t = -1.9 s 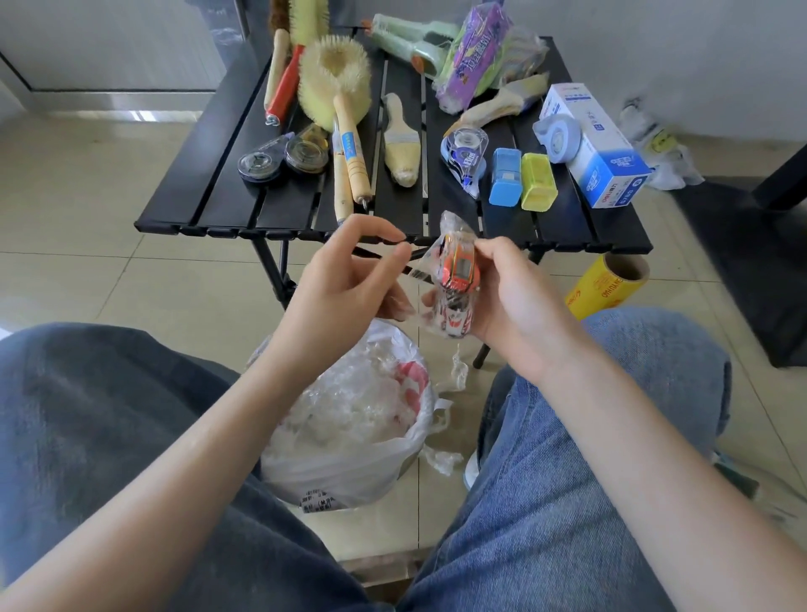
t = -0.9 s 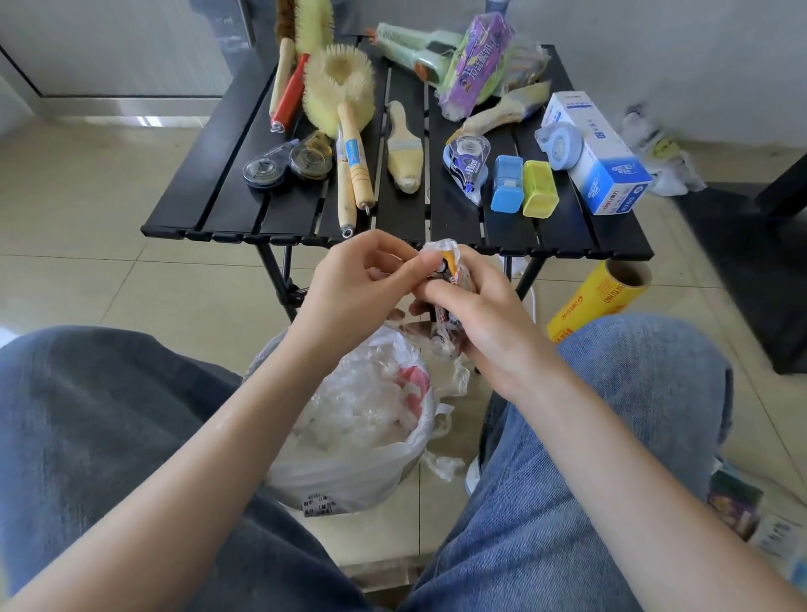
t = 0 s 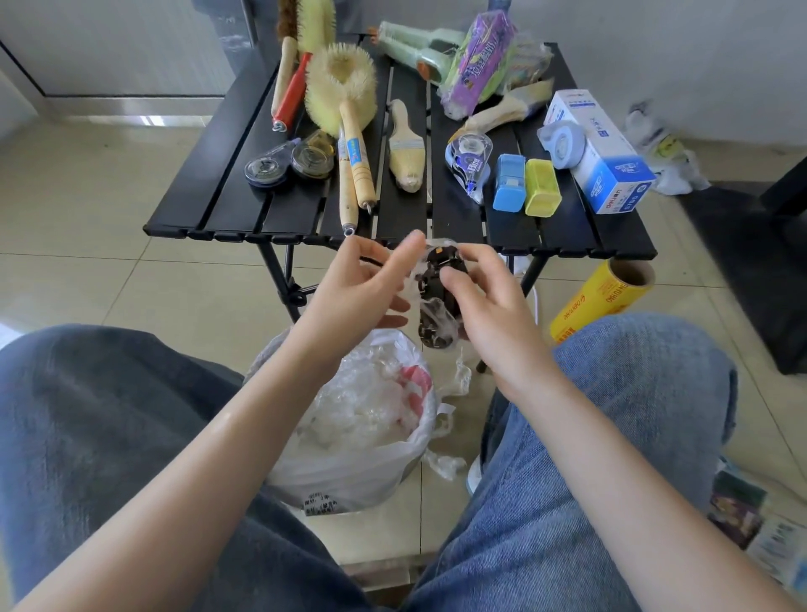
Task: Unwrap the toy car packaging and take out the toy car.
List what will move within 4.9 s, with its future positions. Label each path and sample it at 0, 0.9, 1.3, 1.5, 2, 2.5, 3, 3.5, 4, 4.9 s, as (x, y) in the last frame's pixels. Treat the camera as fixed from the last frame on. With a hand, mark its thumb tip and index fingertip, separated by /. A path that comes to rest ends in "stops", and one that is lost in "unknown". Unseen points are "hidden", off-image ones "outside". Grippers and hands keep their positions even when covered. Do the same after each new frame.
orange toy car: (444, 268) (477, 241) (464, 250) (452, 257) (424, 277) (428, 282) (449, 276) (439, 264) (381, 181) (420, 77)
white toy race car: (436, 321) (454, 273) (441, 280) (451, 262) (429, 315) (449, 322) (456, 308) (456, 303) (408, 219) (444, 86)
clear plastic toy car wrap: (431, 290) (438, 258) (426, 265) (424, 252) (404, 280) (384, 285) (349, 250) (348, 367) hidden hidden
left hand: (419, 233)/(401, 260) (416, 278)/(414, 288) (420, 293)/(401, 289) (422, 257)/(424, 280) (398, 252)/(411, 271) (374, 272)/(388, 270) (365, 247)/(378, 291) (365, 308)/(368, 289) (384, 200)/(375, 136) (432, 61)/(411, 50)
right hand: (441, 263)/(431, 248) (461, 238)/(464, 218) (460, 242)/(438, 231) (447, 249)/(420, 241) (411, 249)/(396, 265) (416, 257)/(399, 279) (454, 242)/(428, 266) (430, 229)/(403, 251) (379, 140)/(334, 174) (432, 88)/(449, 88)

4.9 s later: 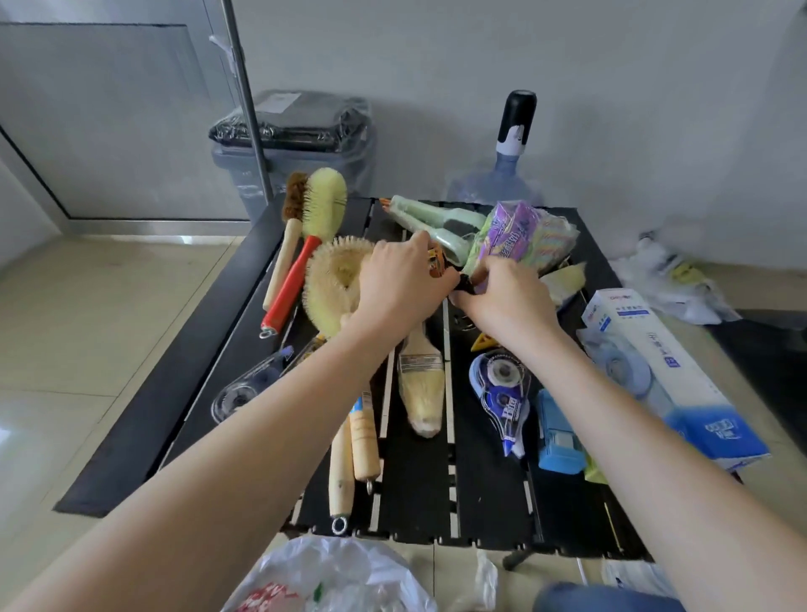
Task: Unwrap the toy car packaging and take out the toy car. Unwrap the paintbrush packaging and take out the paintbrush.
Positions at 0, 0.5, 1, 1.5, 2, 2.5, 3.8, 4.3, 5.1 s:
orange toy car: (435, 260) (429, 283) stops
white toy race car: (464, 283) (447, 324) (440, 325) (433, 317) (428, 342) hidden (423, 347) stops
pair of flat wooden paintbrushes: (420, 366) (420, 366) (417, 395) (378, 341) (391, 348) (453, 429) (423, 564) (401, 537) (444, 590)
clear plastic paintbrush wrap: (420, 370) (420, 370) (417, 398) (378, 344) (391, 351) (454, 437) (422, 566) (400, 539) (444, 592)
left hand: (451, 263)/(426, 245) (412, 264)/(408, 273) (439, 334)/(411, 300) (407, 300)/(392, 301) (427, 311)/(406, 294) (421, 340)/(474, 295) (324, 369)/(322, 357) (304, 415)/(311, 388) (300, 482)/(336, 465)
right hand: (450, 287)/(470, 283) (451, 301)/(456, 296) (426, 325)/(451, 309) (443, 298)/(445, 297) (442, 317)/(442, 314) (437, 345)/(386, 345) (410, 480)/(380, 482) (400, 471)/(369, 483) (436, 585)/(415, 553)

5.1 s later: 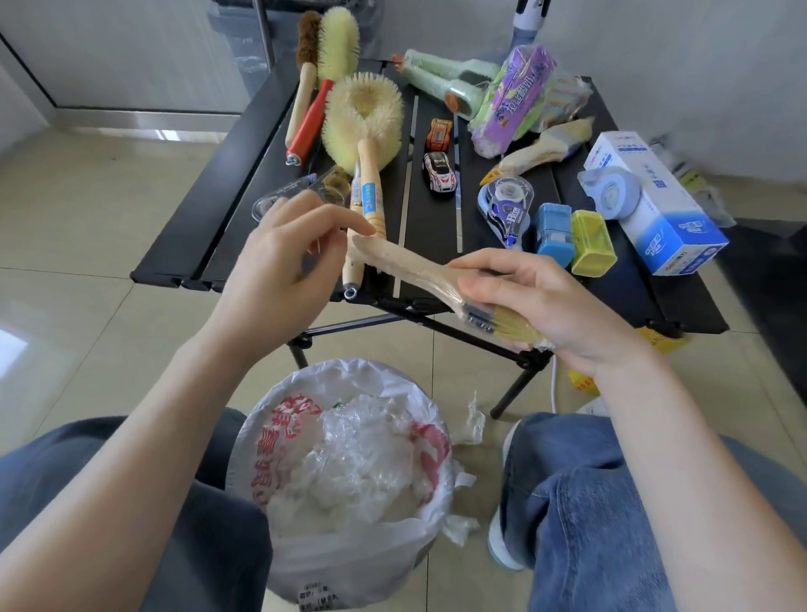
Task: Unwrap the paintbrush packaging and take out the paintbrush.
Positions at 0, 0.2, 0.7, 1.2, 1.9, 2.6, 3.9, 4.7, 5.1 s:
pair of flat wooden paintbrushes: (456, 293) (466, 305) (465, 269) (456, 236) (425, 268) (429, 279) (444, 258) stops
clear plastic paintbrush wrap: (456, 293) (466, 305) (465, 269) (456, 233) (421, 263) (425, 276) (438, 254) stops
left hand: (339, 236)/(368, 228) (414, 301)/(422, 244) (383, 278)/(374, 249) (449, 348)/(422, 314) (376, 235)/(372, 242) (383, 254)/(378, 251) (379, 238)/(372, 228) (372, 233)/(359, 227) (347, 222)/(346, 230)
right hand: (450, 289)/(433, 279) (456, 296)/(438, 292) (497, 257)/(483, 221) (463, 220)/(445, 217) (390, 305)/(415, 241) (394, 316)/(418, 251) (417, 285)/(445, 227) (431, 280)/(445, 253) (434, 270)/(437, 241)

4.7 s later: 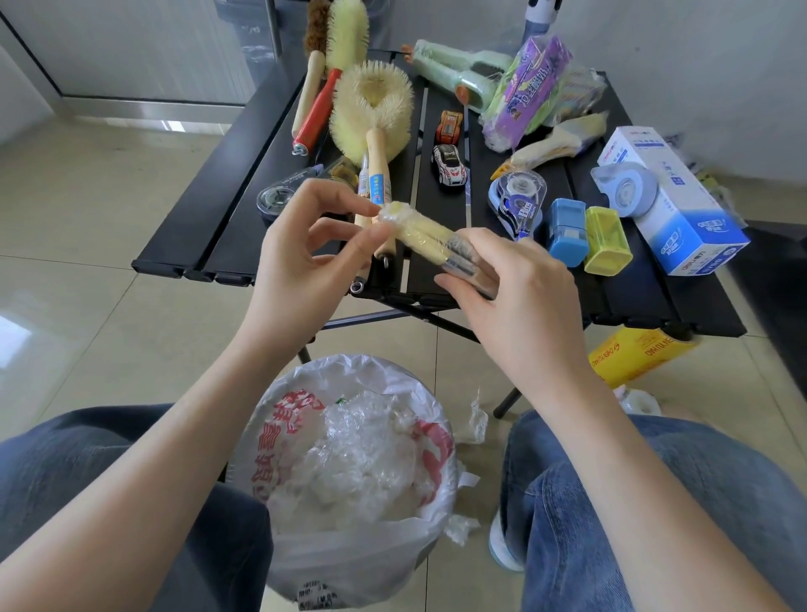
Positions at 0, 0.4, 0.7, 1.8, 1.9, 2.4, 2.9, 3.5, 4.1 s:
pair of flat wooden paintbrushes: (459, 257) (458, 256) (460, 258) (436, 247) (438, 251) (427, 251) (451, 237) (437, 250) (438, 244)
clear plastic paintbrush wrap: (451, 252) (448, 253) (452, 254) (430, 243) (432, 247) (421, 247) (445, 235) (428, 240) (424, 225)
left hand: (382, 226)/(368, 219) (356, 213)/(355, 222) (353, 203)/(351, 203) (351, 215)/(349, 221) (349, 213)/(347, 221) (363, 212)/(322, 177) (419, 218)/(383, 198) (397, 192)/(400, 218) (413, 219)/(414, 252)
right hand: (440, 275)/(456, 248) (444, 266)/(448, 235) (457, 269)/(457, 238) (423, 280)/(444, 208) (430, 282)/(447, 212) (421, 274)/(438, 212) (435, 263)/(439, 247) (438, 218)/(403, 261) (427, 225)/(430, 222)

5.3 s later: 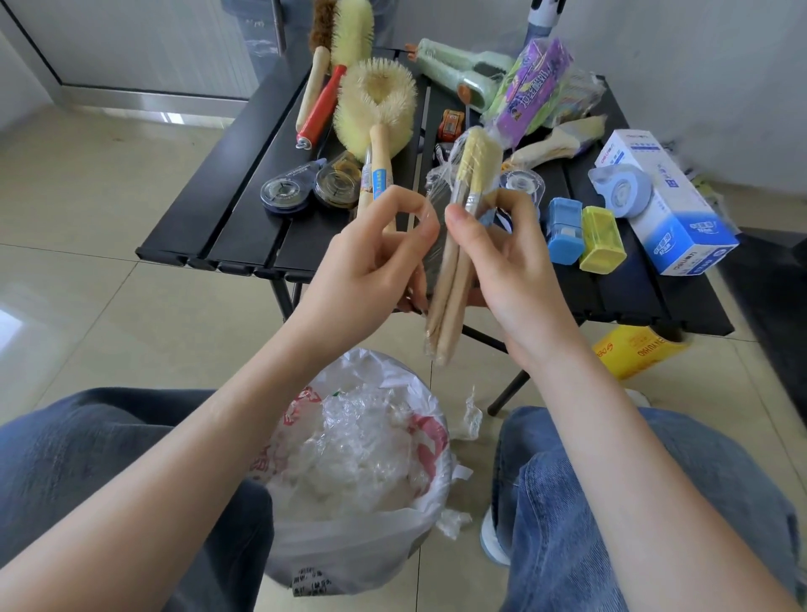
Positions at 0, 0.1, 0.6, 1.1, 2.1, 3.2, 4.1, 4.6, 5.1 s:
pair of flat wooden paintbrushes: (459, 240) (458, 240) (479, 229) (495, 234) (478, 246) (454, 262) (450, 264) (440, 261) (441, 262)
clear plastic paintbrush wrap: (448, 231) (446, 231) (467, 232) (475, 240) (451, 246) (434, 264) stops
left hand: (430, 220)/(429, 233) (430, 221)/(426, 234) (449, 234)/(443, 277) (451, 249)/(444, 280) (426, 224)/(446, 249) (402, 201)/(411, 236) (401, 193)/(414, 247) (407, 201)/(415, 222) (414, 209)/(417, 220)
right hand: (447, 210)/(462, 211) (447, 211)/(465, 212) (458, 210)/(495, 199) (470, 213)/(532, 210) (459, 209)/(481, 192) (415, 254)/(413, 248) (407, 262)/(397, 255) (433, 211)/(392, 238) (444, 215)/(397, 249)

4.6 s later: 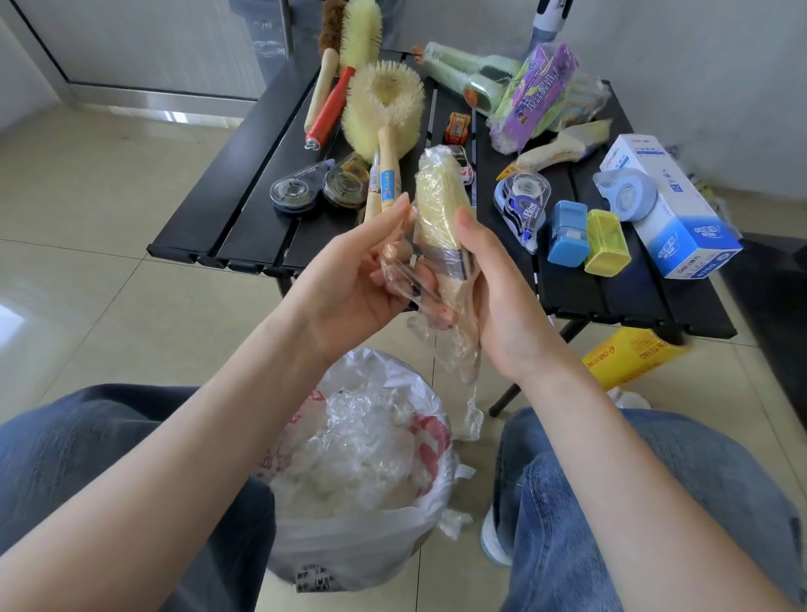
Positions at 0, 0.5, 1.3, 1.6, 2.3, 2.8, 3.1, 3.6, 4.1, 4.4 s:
pair of flat wooden paintbrushes: (449, 261) (451, 263) (482, 259) (476, 259) (463, 265) (466, 265) (488, 259) (479, 267) (500, 262) (488, 259)
clear plastic paintbrush wrap: (435, 268) (438, 266) (461, 249) (451, 249) (433, 249) (445, 265) (452, 265) (437, 257) (440, 251) (433, 244)
left hand: (418, 202)/(424, 222) (424, 210)/(427, 221) (407, 203)/(418, 201) (391, 218)/(392, 222) (362, 179)/(397, 201) (434, 231)/(412, 273) (416, 220)/(415, 265) (398, 201)/(402, 251) (392, 192)/(401, 246) (372, 190)/(408, 210)
right hand: (444, 212)/(401, 238) (454, 216)/(407, 249) (491, 204)/(442, 239) (478, 214)/(437, 227) (454, 226)/(426, 239) (453, 213)/(453, 237) (453, 219)/(472, 220) (440, 237)/(438, 243) (447, 228)/(476, 245) (469, 219)/(447, 224)

